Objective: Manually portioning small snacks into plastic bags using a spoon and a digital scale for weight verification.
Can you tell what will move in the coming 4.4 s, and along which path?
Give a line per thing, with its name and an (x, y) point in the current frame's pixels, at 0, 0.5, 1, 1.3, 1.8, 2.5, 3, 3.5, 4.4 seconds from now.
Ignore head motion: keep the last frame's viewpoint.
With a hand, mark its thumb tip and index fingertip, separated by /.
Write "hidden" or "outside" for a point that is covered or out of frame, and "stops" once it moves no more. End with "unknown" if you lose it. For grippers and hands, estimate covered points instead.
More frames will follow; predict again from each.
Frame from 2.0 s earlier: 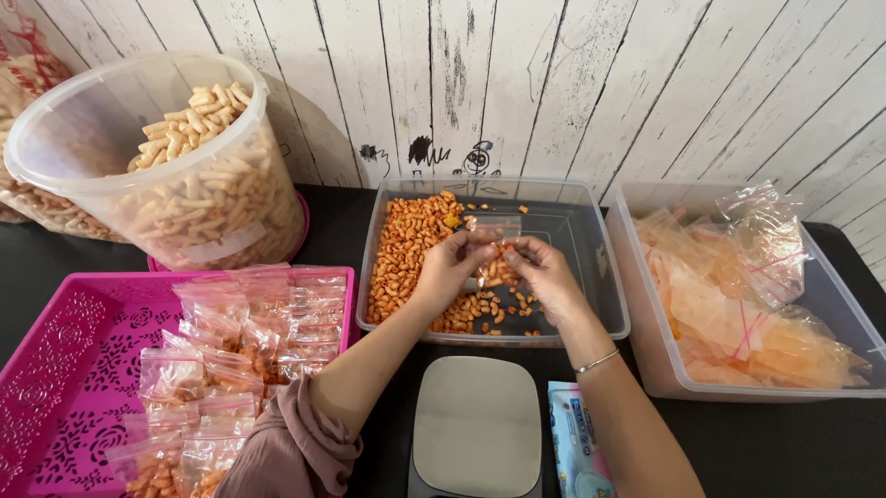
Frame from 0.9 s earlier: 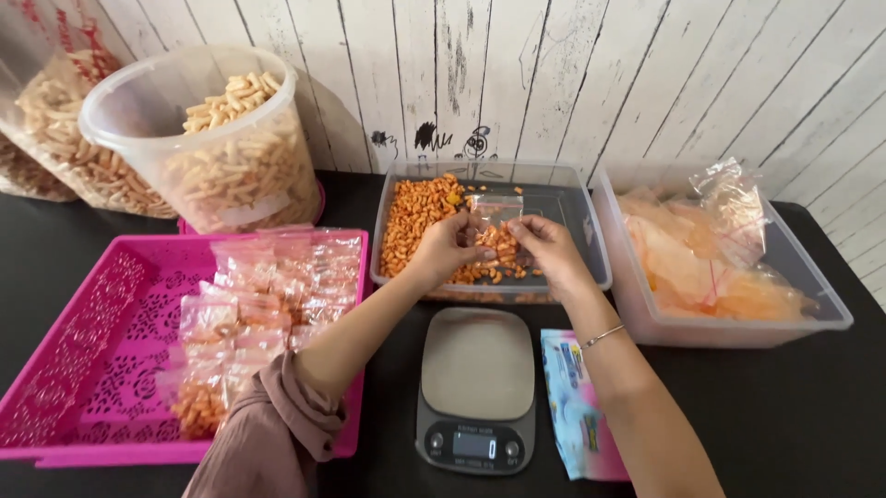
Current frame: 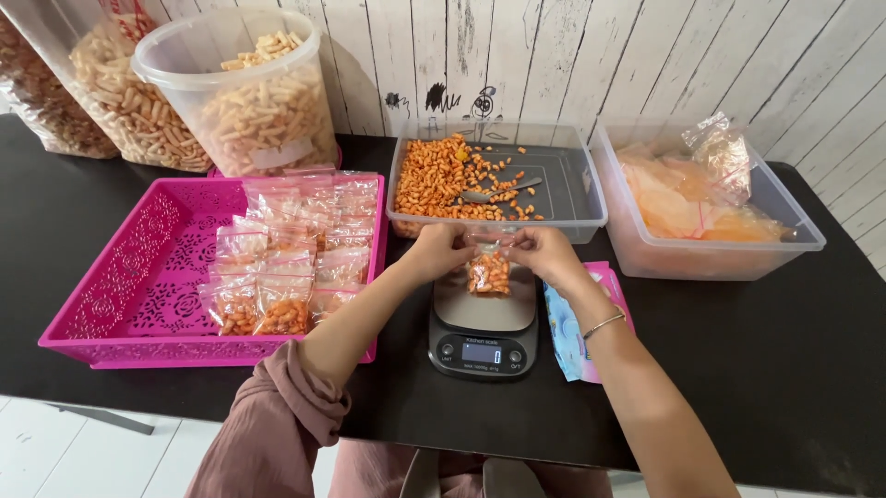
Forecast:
small clear zip bag of orange snacks: (489, 264) (489, 263) (488, 263) (489, 263) (488, 259) (493, 249) (473, 227) (293, 248) (225, 304)
left hand: (478, 255)/(465, 250) (460, 218)/(458, 216) (465, 222)/(461, 220) (467, 224)/(465, 222) (478, 235)/(473, 219) (476, 225)/(477, 225) (462, 208)/(461, 206) (262, 217)/(262, 227) (194, 292)/(203, 296)
right hand: (500, 256)/(508, 249) (520, 230)/(526, 225) (515, 236)/(517, 233) (504, 241)/(509, 237) (500, 231)/(503, 228) (510, 228)/(511, 221) (523, 191)/(520, 193) (499, 177)/(498, 185) (481, 193)/(486, 201)

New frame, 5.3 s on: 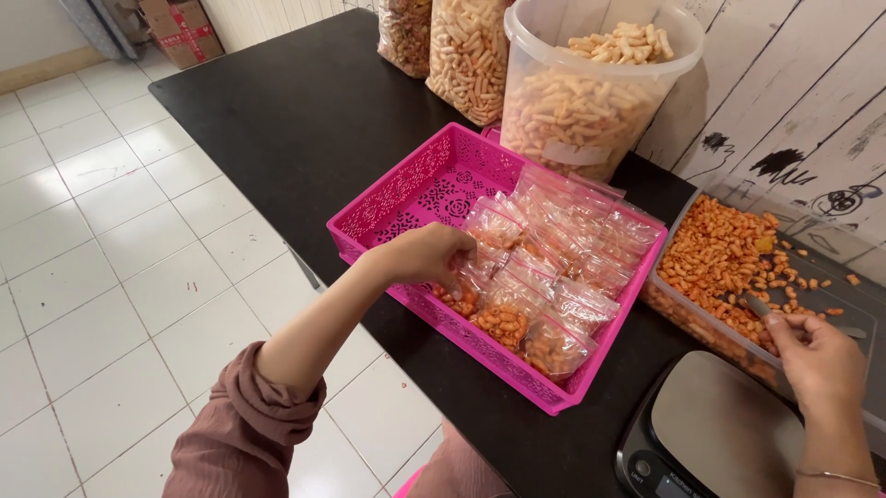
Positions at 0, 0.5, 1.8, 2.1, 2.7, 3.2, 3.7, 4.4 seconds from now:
left hand: (456, 294)/(460, 271) (474, 280)/(462, 269) (821, 355)/(804, 351) (813, 350)/(791, 356) (814, 354)/(790, 356) (807, 353)/(790, 360) (815, 355)/(795, 362) (820, 347)/(798, 358)
right hand: (770, 316)/(771, 331) (771, 316)/(770, 329) outside outside outside outside outside outside

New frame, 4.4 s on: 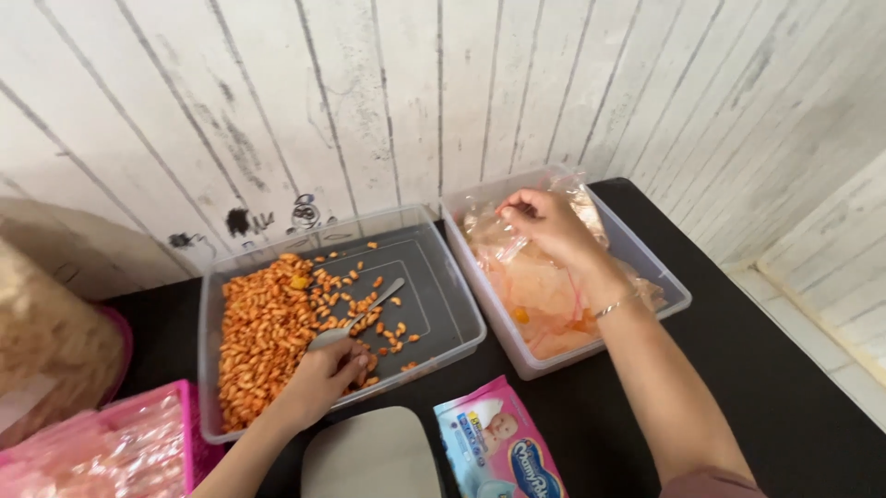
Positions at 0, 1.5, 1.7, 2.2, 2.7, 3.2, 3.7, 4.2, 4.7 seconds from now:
small clear zip bag: (498, 232) (343, 318) (339, 319) (340, 322) (340, 321) (342, 325) (338, 322) (342, 321) (351, 324)
left hand: (365, 355)/(363, 378) (347, 326)/(336, 315) (342, 320)/(334, 315) (334, 319)/(330, 323) (337, 326)/(326, 333) (334, 331)/(337, 322) (356, 331)/(344, 304) (323, 332)/(313, 305) (372, 353)/(350, 310)
right hand: (504, 212)/(500, 218) (353, 310)/(362, 302) (344, 327)/(343, 314) (337, 344)/(339, 315) (358, 313)/(353, 309) (346, 344)/(338, 319) (359, 312)/(341, 321) (359, 305)/(363, 304) (352, 333)/(356, 322)

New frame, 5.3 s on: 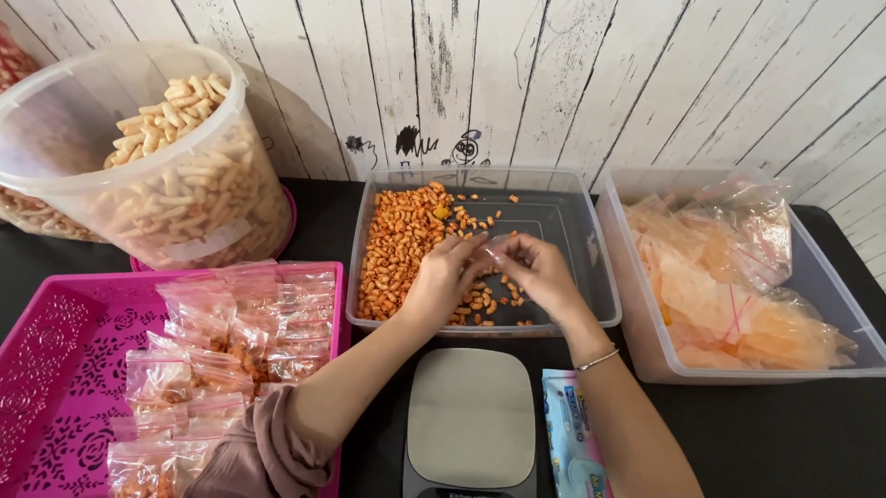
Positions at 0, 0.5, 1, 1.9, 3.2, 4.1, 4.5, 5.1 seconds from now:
small clear zip bag: (494, 256) (490, 265) (492, 271) (456, 237) (444, 228) (441, 228) (451, 231) (452, 237)
metal spoon: hidden hidden hidden (497, 258) (574, 195) (505, 250) (539, 209) (494, 214)
left hand: (486, 264)/(488, 239) (496, 296)/(491, 239) (499, 300)/(494, 243) (477, 249)/(449, 210) (465, 237)/(434, 206) (461, 234)/(432, 203) (473, 247)/(443, 212) (471, 246)/(450, 222)
right hand: (491, 258)/(492, 254) (488, 270)/(486, 262) (490, 273)/(487, 263) (531, 258)/(527, 250) (610, 192)/(598, 189) (548, 227)/(534, 228) (617, 182)/(605, 185) (543, 191)/(526, 198)

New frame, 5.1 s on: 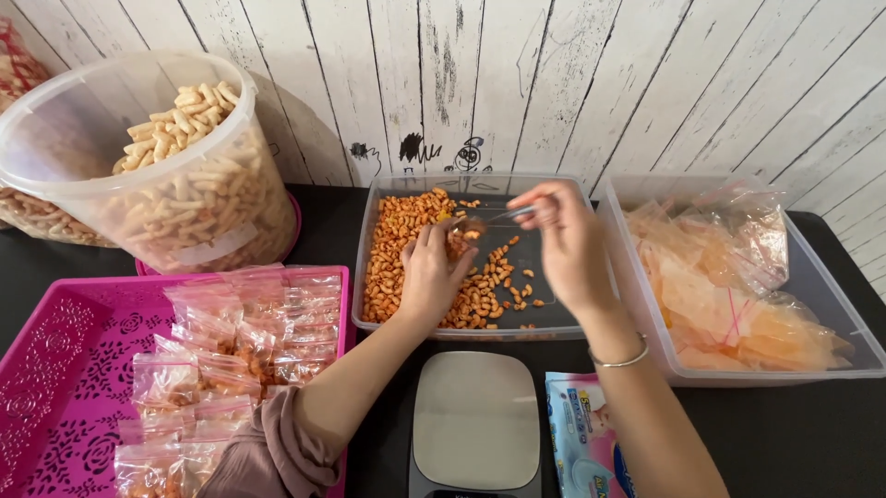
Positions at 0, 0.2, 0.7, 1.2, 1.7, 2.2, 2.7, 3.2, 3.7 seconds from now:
metal spoon: (498, 217) (524, 198) (534, 243) (513, 265) (541, 208) (486, 221) (553, 217) (556, 290) (569, 265)
left hand: (474, 249)/(454, 226) (473, 247)/(450, 225) (468, 237)/(440, 214) (466, 236)/(437, 210) (479, 249)/(450, 218) (482, 249)/(458, 221) (467, 238)/(444, 218) (464, 237)/(441, 217) (460, 236)/(441, 214)
right hand: (546, 195)/(529, 202) (596, 180)/(577, 185) (591, 218)/(575, 222) (545, 239)/(533, 243) (621, 179)/(607, 181) (507, 193)/(498, 198) (611, 176)/(597, 182) (571, 220)/(568, 235) (602, 203)/(591, 211)

